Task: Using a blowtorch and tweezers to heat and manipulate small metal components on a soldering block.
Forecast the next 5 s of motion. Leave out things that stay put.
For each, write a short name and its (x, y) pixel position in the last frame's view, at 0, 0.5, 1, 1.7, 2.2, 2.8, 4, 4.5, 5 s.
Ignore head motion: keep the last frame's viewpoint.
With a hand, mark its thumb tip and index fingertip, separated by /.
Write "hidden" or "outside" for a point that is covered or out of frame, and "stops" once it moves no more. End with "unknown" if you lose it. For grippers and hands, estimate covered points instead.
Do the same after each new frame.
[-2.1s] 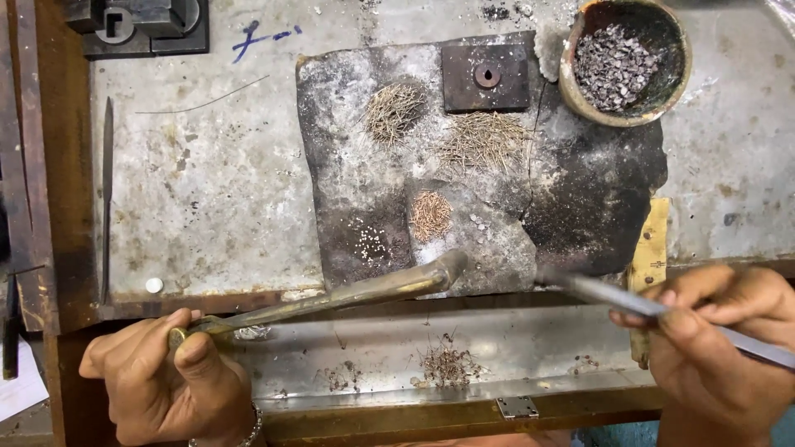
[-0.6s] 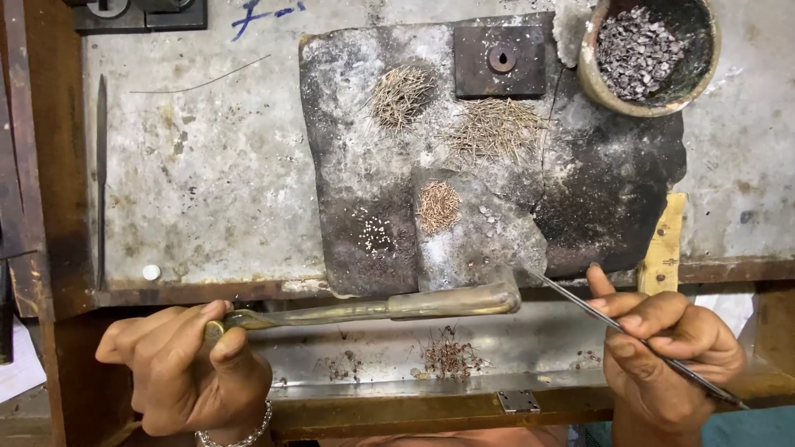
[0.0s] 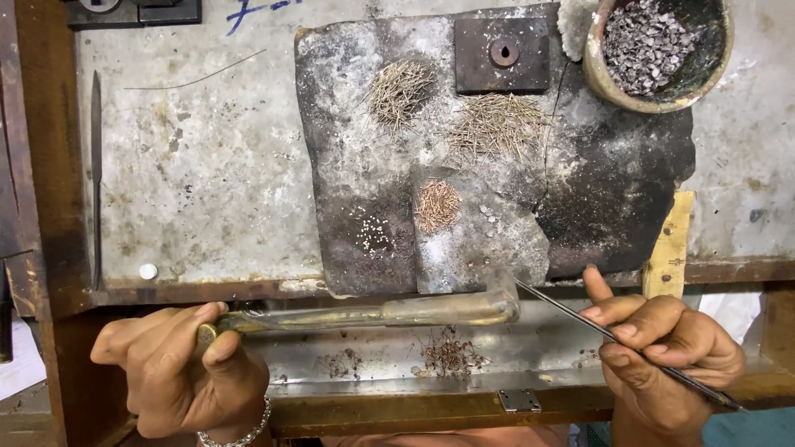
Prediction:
brass blowtorch: (360, 315) (363, 309) (363, 308) (362, 309) (348, 312) (310, 305) (329, 280) (330, 281) (374, 284)
steel tweezers: (629, 345) (628, 344) (627, 344) (627, 345) (622, 343) (620, 339) (623, 317) (618, 317) (635, 334)
left hand: (219, 337)/(215, 316) (227, 329)/(219, 310) (231, 325)/(221, 307) (229, 326)/(220, 311) (204, 331)/(203, 316) (168, 337)/(165, 319) (195, 306)/(193, 300) (199, 310)/(194, 300) (245, 306)/(240, 292)
right hand: (617, 353)/(650, 362) (607, 353)/(643, 357) (605, 354)/(646, 360) (607, 356)/(646, 361) (607, 357)/(648, 362) (612, 354)/(650, 361) (601, 323)/(643, 324) (594, 323)/(635, 330) (603, 337)/(648, 340)

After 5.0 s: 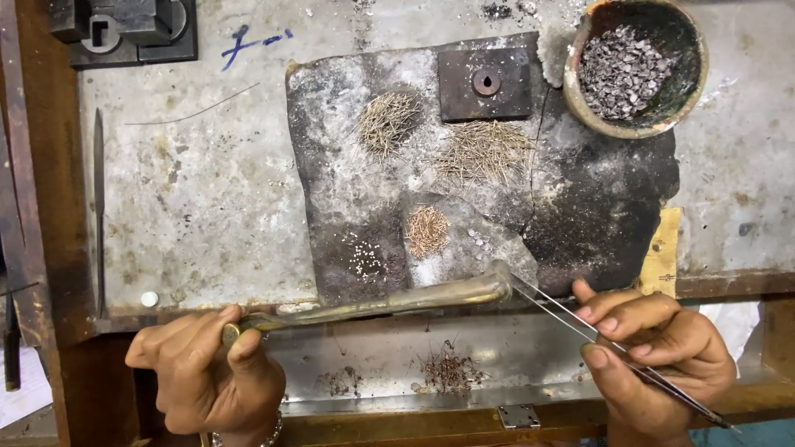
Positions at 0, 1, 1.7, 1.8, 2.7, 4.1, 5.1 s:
brass blowtorch: (368, 307) (355, 313) (328, 312) (329, 311) (370, 320) stops
steel tweezers: (624, 354) (626, 353) (605, 363) (605, 372) (617, 350) (622, 353) (623, 353)
left hand: (242, 334)/(238, 319) (226, 340)/(221, 323) (199, 348)/(190, 335) (208, 347)/(199, 335) (242, 339)/(233, 320) (245, 336)/(240, 312) (246, 335)/(238, 314)
right hand: (594, 356)/(636, 360) (601, 360)/(643, 360) (581, 374)/(615, 377) (601, 397)/(628, 395) (608, 358)/(644, 370) (603, 358)/(639, 365) (602, 357)/(640, 366)

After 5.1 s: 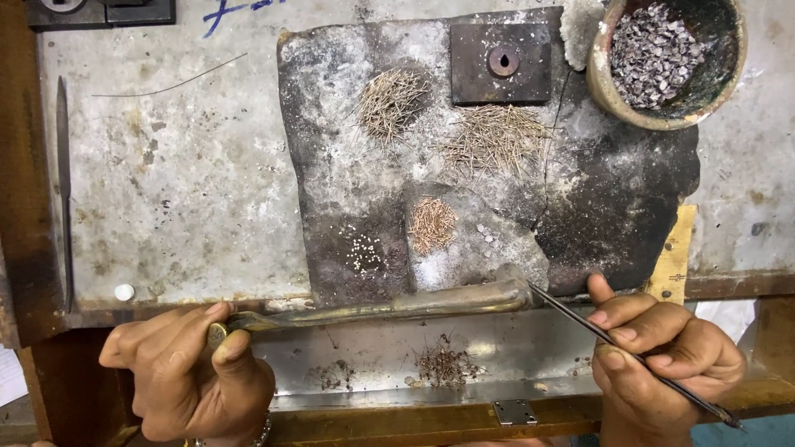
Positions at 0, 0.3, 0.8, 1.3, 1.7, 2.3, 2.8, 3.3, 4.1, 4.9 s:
brass blowtorch: (370, 313) (370, 313) (350, 308) (330, 304) (324, 305) (313, 308) (313, 308) (314, 305) (315, 306) (360, 301)
steel tweezers: (635, 355) (635, 355) (628, 349) (632, 353) (655, 362) (695, 280) (695, 285) (709, 304) (700, 273) (674, 298)
thin metal pin: hidden hidden hidden hidden hidden hidden (529, 174) (523, 225) (513, 213) (543, 213)
left hand: (232, 335)/(223, 311) (231, 338)/(223, 312) (209, 334)/(201, 316) (194, 339)/(184, 320) (186, 344)/(174, 323) (172, 344)/(162, 328) (166, 348)/(159, 333) (173, 343)/(161, 328) (172, 343)/(163, 331) (224, 327)/(219, 309)
right hand: (610, 358)/(654, 370) (612, 357)/(655, 368) (612, 354)/(654, 369) (615, 357)/(658, 369) (632, 373)/(685, 383) (641, 276)/(714, 282) (628, 271)/(683, 286) (678, 319)/(735, 313) (675, 268)/(728, 275) (663, 305)/(727, 312)

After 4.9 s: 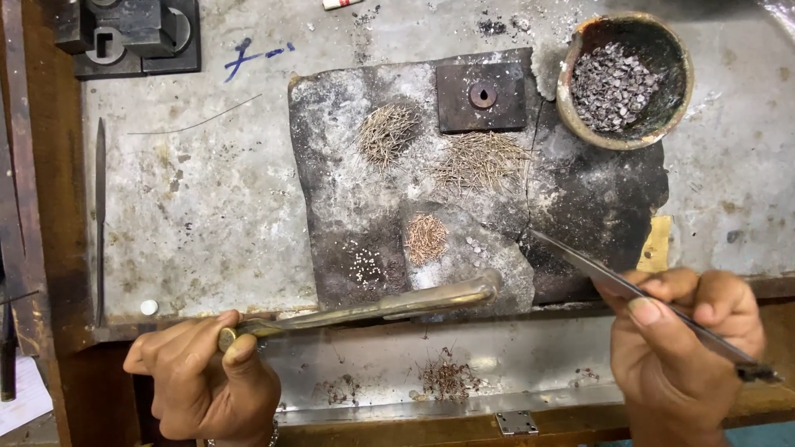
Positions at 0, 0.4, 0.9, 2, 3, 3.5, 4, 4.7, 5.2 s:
brass blowtorch: (360, 313) (362, 314) (365, 320) (368, 321) (361, 321) (329, 319) (320, 313) stops
steel tweezers: (648, 304) (611, 322) (607, 326) (608, 325) (608, 324) (611, 324) (539, 402) (650, 285) (622, 275)
thin metal pin: (527, 230) (515, 245) (503, 260) (501, 258) (504, 258) (508, 260) (446, 352) hidden hidden
left hand: (239, 336)/(234, 321) (242, 337)/(236, 319) (246, 343)/(233, 323) (245, 341)/(234, 324) (236, 344)/(226, 324) (208, 347)/(196, 333) (196, 352)/(188, 336) (190, 353)/(180, 338) (186, 350)/(178, 338)
right hand: (639, 311)/(696, 316) (606, 329)/(652, 342) (603, 332)/(646, 345) (603, 330)/(649, 340) (605, 331)/(648, 340) (614, 336)/(655, 343) (515, 406)/(546, 409) (602, 273)/(663, 280) (573, 260)/(631, 274)

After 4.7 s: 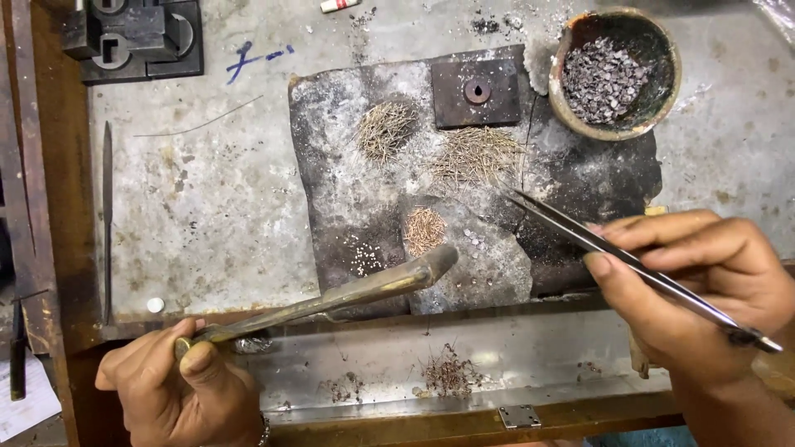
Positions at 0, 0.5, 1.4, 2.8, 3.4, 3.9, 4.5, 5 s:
steel tweezers: (643, 271) (615, 261) (654, 235) (649, 303) (606, 332) (597, 330) (598, 316) (606, 310)
thin metal pin: hidden hidden (506, 175) (486, 219) (483, 239) stops
right hand: (597, 261)/(655, 266) (568, 249)/(624, 260) (621, 222)/(688, 240) (617, 319)/(625, 274) (596, 331)/(629, 339) (582, 326)/(619, 338) (588, 312)/(622, 320) (589, 311)/(632, 313)

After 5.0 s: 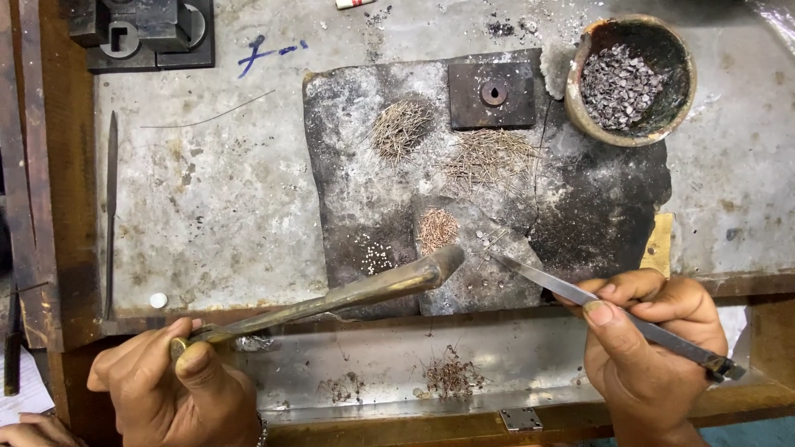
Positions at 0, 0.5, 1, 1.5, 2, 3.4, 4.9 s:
brass blowtorch: (318, 304) (352, 314) (370, 310) (373, 314) (367, 318) (372, 317) (375, 316)
steel tweezers: (616, 314) (642, 311) (632, 311) stops
thin metal pin: (494, 241) (515, 257) (508, 262) (504, 264) stops
left hand: (196, 344)/(184, 331) (235, 338)/(224, 320) (254, 328)/(248, 311) (254, 335)/(248, 311) (243, 340)/(234, 318) (255, 335)/(245, 314) (252, 335)/(245, 315)
right hand: (599, 315)/(643, 317) (625, 311)/(680, 312) (614, 317)/(664, 316) (619, 314)/(670, 320) stops

